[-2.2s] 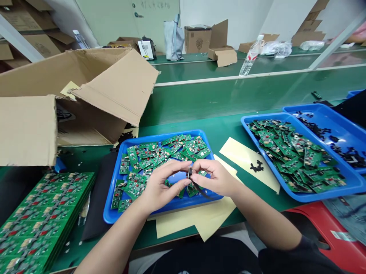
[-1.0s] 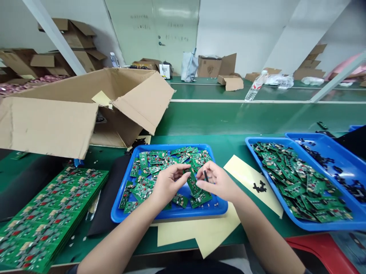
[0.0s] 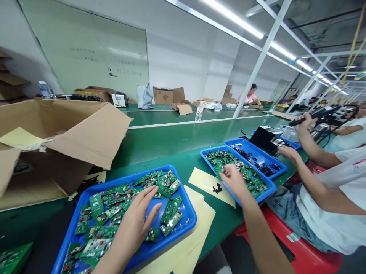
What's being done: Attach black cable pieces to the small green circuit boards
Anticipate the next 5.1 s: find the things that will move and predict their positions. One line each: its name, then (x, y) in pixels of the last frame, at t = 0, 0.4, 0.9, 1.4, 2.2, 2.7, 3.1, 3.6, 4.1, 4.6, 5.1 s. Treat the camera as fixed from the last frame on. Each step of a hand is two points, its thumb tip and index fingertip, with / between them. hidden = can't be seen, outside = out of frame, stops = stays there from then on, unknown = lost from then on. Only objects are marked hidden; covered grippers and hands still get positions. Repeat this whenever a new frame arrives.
small green circuit board: hidden hidden (164, 195) (164, 195) (162, 193) (147, 210) (147, 206) (148, 209) (149, 210) (147, 216) (151, 222)
thin black strip: hidden (249, 162) (175, 183) (168, 177) (172, 176) (168, 187) (161, 199) (160, 201) (154, 219) (160, 208) (164, 197)
left hand: (159, 205)/(161, 189) (159, 205)/(162, 196) (149, 200)/(154, 194) (150, 201)/(156, 195) (160, 203)/(153, 199) (151, 196)/(150, 197) (159, 202)/(157, 198) (159, 204)/(158, 202) (162, 204)/(158, 210) (162, 201)/(158, 204) (157, 200)/(158, 199)
right hand: (219, 175)/(223, 173) (243, 162)/(246, 160) (176, 186)/(176, 178) (163, 189)/(169, 177) (171, 188)/(173, 176) (168, 185)/(171, 187) (165, 197)/(163, 198) (164, 204)/(162, 204) (166, 197)/(159, 196) (160, 205)/(161, 211) (170, 199)/(174, 204)

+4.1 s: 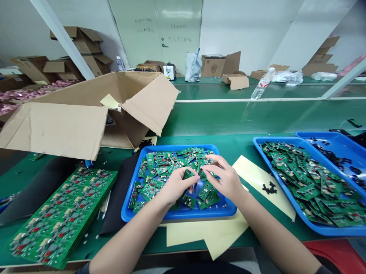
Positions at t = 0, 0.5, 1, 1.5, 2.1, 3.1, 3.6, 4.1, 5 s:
small green circuit board: (189, 177) (187, 182) (190, 188) (191, 186) (192, 189) (193, 188) (193, 185) (197, 187) (192, 175)
thin black strip: (193, 186) (199, 179) (204, 171) (201, 178) (206, 183) (205, 181) (205, 178) (207, 178) (200, 173)
left hand: (203, 177)/(197, 180) (203, 175)/(197, 175) (198, 172)/(199, 170) (199, 178)/(201, 166) (198, 181)/(205, 173) (199, 176)/(206, 175) (201, 172)/(206, 176) (204, 177)/(203, 189) (197, 167)/(198, 181)
right hand: (206, 171)/(199, 168) (200, 177)/(200, 182) (211, 175)/(214, 181) (205, 181)/(208, 188) (204, 183)/(206, 190) (204, 181)/(207, 188) (205, 178)/(209, 186) (206, 173)/(207, 179) (203, 174)/(203, 173)

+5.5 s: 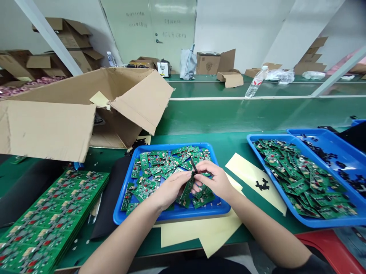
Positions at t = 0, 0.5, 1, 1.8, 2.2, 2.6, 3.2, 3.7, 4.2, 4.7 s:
small green circuit board: (187, 187) (195, 176) (192, 173) (193, 172) (194, 174) (199, 179) (200, 177) (198, 181) (199, 178) (199, 175)
thin black strip: (194, 167) (200, 166) (199, 172) (199, 180) (199, 178) (199, 182) (202, 177) hidden hidden hidden
left hand: (196, 172)/(199, 187) (198, 182)/(201, 171) (194, 178)/(197, 168) (189, 175)/(193, 167) (193, 178)/(195, 168) (200, 187)/(202, 174) (200, 186)/(206, 172) (200, 180)/(205, 174) (199, 182)/(203, 175) (199, 182)/(202, 172)
right hand: (196, 175)/(198, 176) (203, 172)/(204, 175) (200, 175)/(203, 179) (205, 173)/(201, 183) (201, 183)/(204, 191) (200, 185)/(204, 190) (205, 175)/(204, 179) (205, 171)/(199, 173) (210, 169)/(210, 152) (204, 173)/(204, 176)

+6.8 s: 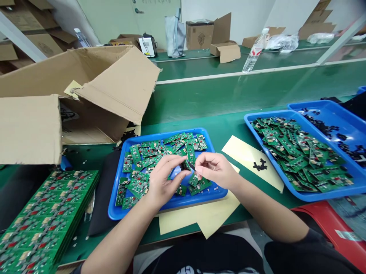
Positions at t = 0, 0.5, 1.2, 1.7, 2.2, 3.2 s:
small green circuit board: (188, 165) (187, 167) (189, 176) (189, 178) (183, 175) hidden
left hand: (189, 172)/(189, 159) (190, 173)/(189, 161) (192, 171)/(190, 163) (193, 167)/(191, 168) (187, 163)/(188, 164) (188, 187)/(191, 175)
right hand: (195, 170)/(197, 173) (194, 173)/(197, 176) (192, 166)/(198, 170) (192, 165)/(189, 166) (180, 160)/(179, 150) (303, 132)/(310, 129)

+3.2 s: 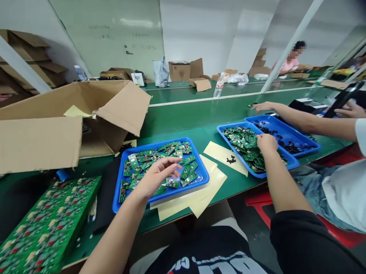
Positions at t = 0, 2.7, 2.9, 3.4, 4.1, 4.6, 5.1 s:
black adhesive sheet: hidden (111, 213) (189, 202) (190, 222) (200, 232) (187, 253) (193, 236)
left hand: (179, 167)/(181, 163) outside/(69, 258) (153, 244)/(160, 222) (161, 238)/(150, 217) (161, 239)/(157, 243) (176, 236)/(175, 240) (185, 231)/(191, 235)
right hand: (254, 135)/(258, 133) (193, 200)/(187, 195) (220, 186)/(201, 187) (215, 205)/(205, 200) (228, 210)/(222, 203) (183, 227)/(175, 230) (186, 223)/(191, 229)

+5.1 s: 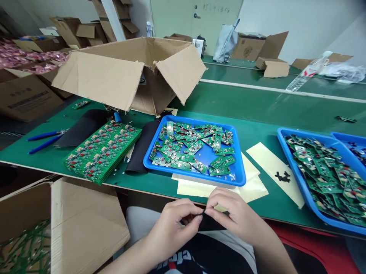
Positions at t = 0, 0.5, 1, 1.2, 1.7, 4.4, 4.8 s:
black adhesive sheet: (209, 226) (205, 229) (203, 222) (200, 221) (198, 223) (189, 192) (189, 192)
thin black strip: hidden hidden hidden hidden hidden (280, 178) (254, 184)
left hand: (201, 216)/(206, 223) (200, 210)/(204, 213) (199, 209)/(199, 213) (197, 203)/(198, 201) (194, 202)/(195, 200) (168, 170)/(177, 164) (163, 155)/(168, 153)
right hand: (206, 209)/(208, 218) (205, 207)/(201, 208) (204, 204)/(199, 209) (204, 202)/(198, 198) (204, 199)/(198, 200) (291, 184)/(294, 177) (277, 177)/(267, 183)

